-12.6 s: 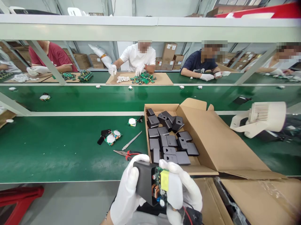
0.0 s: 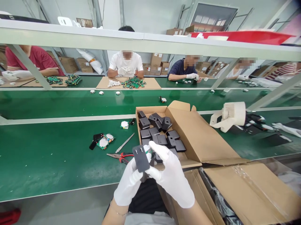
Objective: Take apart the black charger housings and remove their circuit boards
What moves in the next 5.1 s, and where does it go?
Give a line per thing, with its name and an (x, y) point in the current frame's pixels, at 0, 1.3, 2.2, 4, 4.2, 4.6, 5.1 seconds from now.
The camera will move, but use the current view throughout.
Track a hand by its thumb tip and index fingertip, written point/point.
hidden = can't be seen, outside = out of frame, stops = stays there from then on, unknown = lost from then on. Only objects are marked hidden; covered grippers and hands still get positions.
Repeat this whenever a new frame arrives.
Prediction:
black charger housing: (143, 174) (143, 172) (124, 181) hidden hidden (94, 158) (94, 158)
green circuit board with wired black plug: (148, 156) hidden (144, 160) hidden (165, 170) (165, 163) (157, 168)
left hand: (143, 167)/(148, 153) (143, 180)/(144, 158) (108, 180)/(127, 160) unknown

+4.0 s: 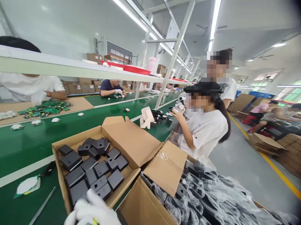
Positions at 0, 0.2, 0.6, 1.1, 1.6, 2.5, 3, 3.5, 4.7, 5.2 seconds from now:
green circuit board with wired black plug: hidden outside (96, 211) outside outside outside outside outside outside outside

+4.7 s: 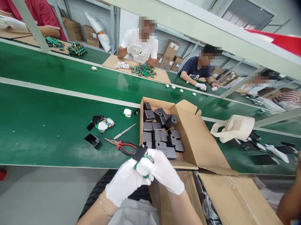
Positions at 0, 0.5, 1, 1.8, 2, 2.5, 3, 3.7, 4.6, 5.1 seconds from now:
black charger housing: (93, 141) (93, 141) (93, 141) (93, 141) (93, 141) (93, 141) (93, 141) (93, 141) (104, 173) (113, 184)
green circuit board with wired black plug: (144, 166) (143, 165) (141, 168) (139, 167) (139, 164) (136, 163) (124, 164) (126, 160) (135, 159) (137, 176)
left hand: (146, 157)/(150, 161) (143, 158)/(148, 160) (141, 157)/(140, 159) (141, 159)/(143, 150) (140, 156)/(143, 149) (137, 156)/(136, 155) (127, 156)/(126, 151) (102, 162)/(89, 142) (99, 187)/(106, 152) (117, 190)/(121, 157)
right hand: (140, 161)/(145, 165) (140, 153)/(142, 164) (141, 156)/(132, 153) (142, 153)/(135, 152) (139, 156)/(134, 148) (134, 164)/(129, 147) (123, 163)/(123, 144) (133, 157)/(122, 151) (142, 160)/(144, 143) (146, 179)/(141, 163)

